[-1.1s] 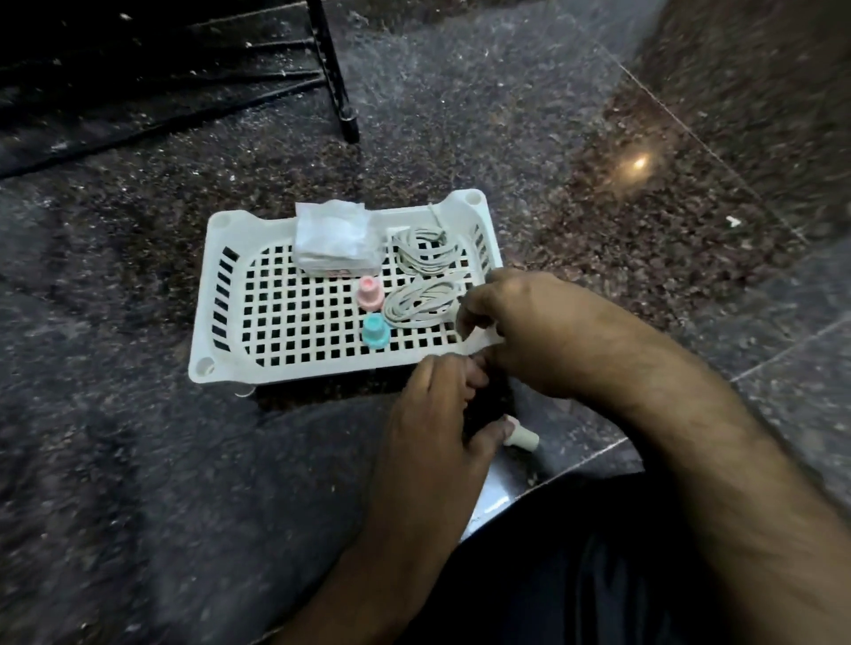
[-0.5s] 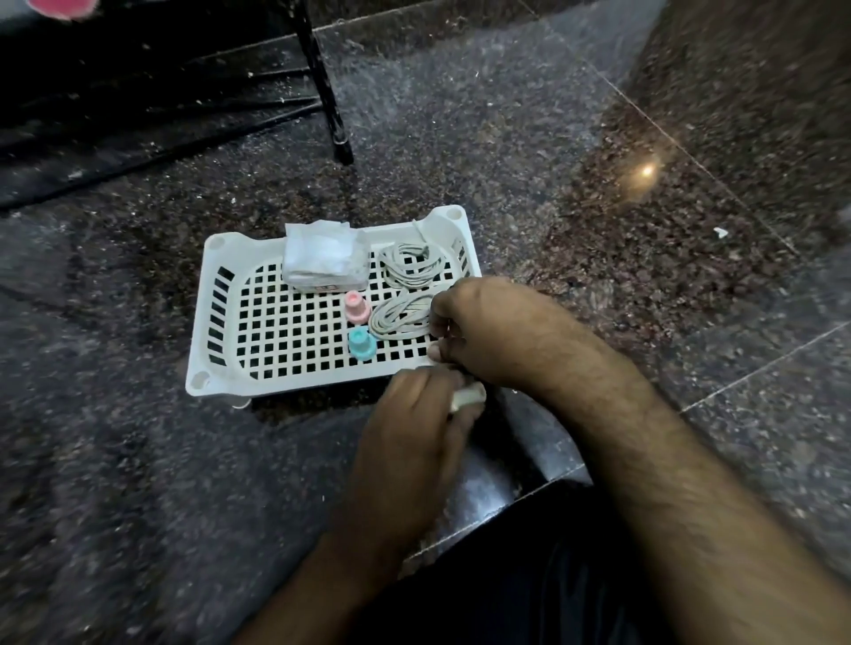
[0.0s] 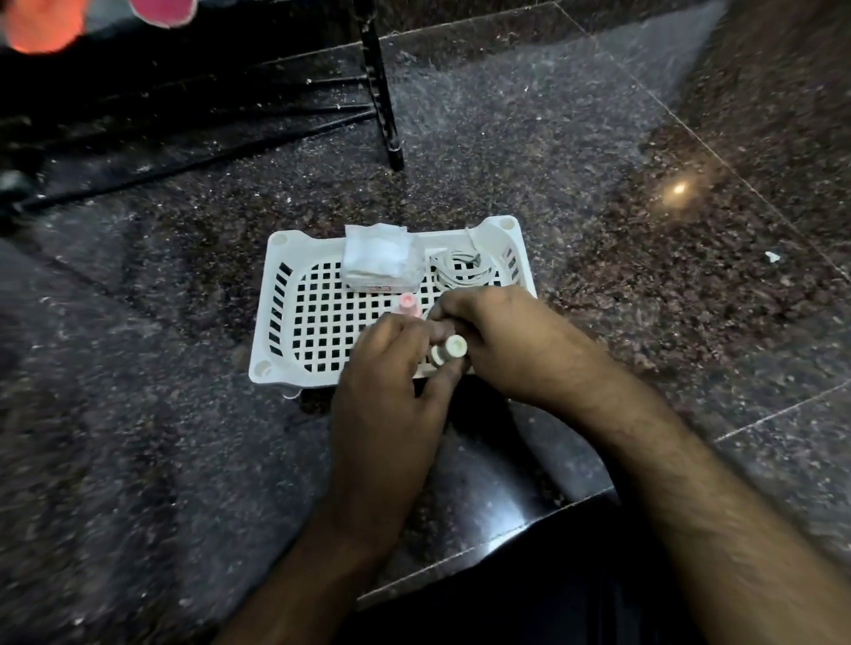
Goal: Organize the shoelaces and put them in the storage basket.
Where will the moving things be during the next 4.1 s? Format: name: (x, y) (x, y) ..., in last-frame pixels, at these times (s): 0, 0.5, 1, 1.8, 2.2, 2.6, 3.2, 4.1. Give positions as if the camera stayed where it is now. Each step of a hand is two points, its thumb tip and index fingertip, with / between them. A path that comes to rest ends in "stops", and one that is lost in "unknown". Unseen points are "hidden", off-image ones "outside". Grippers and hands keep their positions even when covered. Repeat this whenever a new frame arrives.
white plastic storage basket: (392, 305) (392, 305) (392, 305) (392, 305) (392, 305) (395, 314) (453, 307) (507, 295)
small cream plastic spool: (449, 350) (359, 329) (381, 318) (386, 323) (385, 329) (400, 338) stops
left hand: (460, 357)/(453, 334) (370, 336)/(364, 312) (387, 329)/(380, 301) (384, 329)/(383, 306) (378, 329)/(377, 291) (394, 370)/(377, 326) (450, 385)/(412, 325) (518, 401)/(516, 391)
right hand: (448, 341)/(435, 333) (402, 291)/(398, 294) (399, 302)/(403, 309) (386, 341)/(401, 291) (407, 357)/(412, 285) (469, 371)/(479, 336) (478, 470)/(486, 387) (571, 393)/(560, 384)

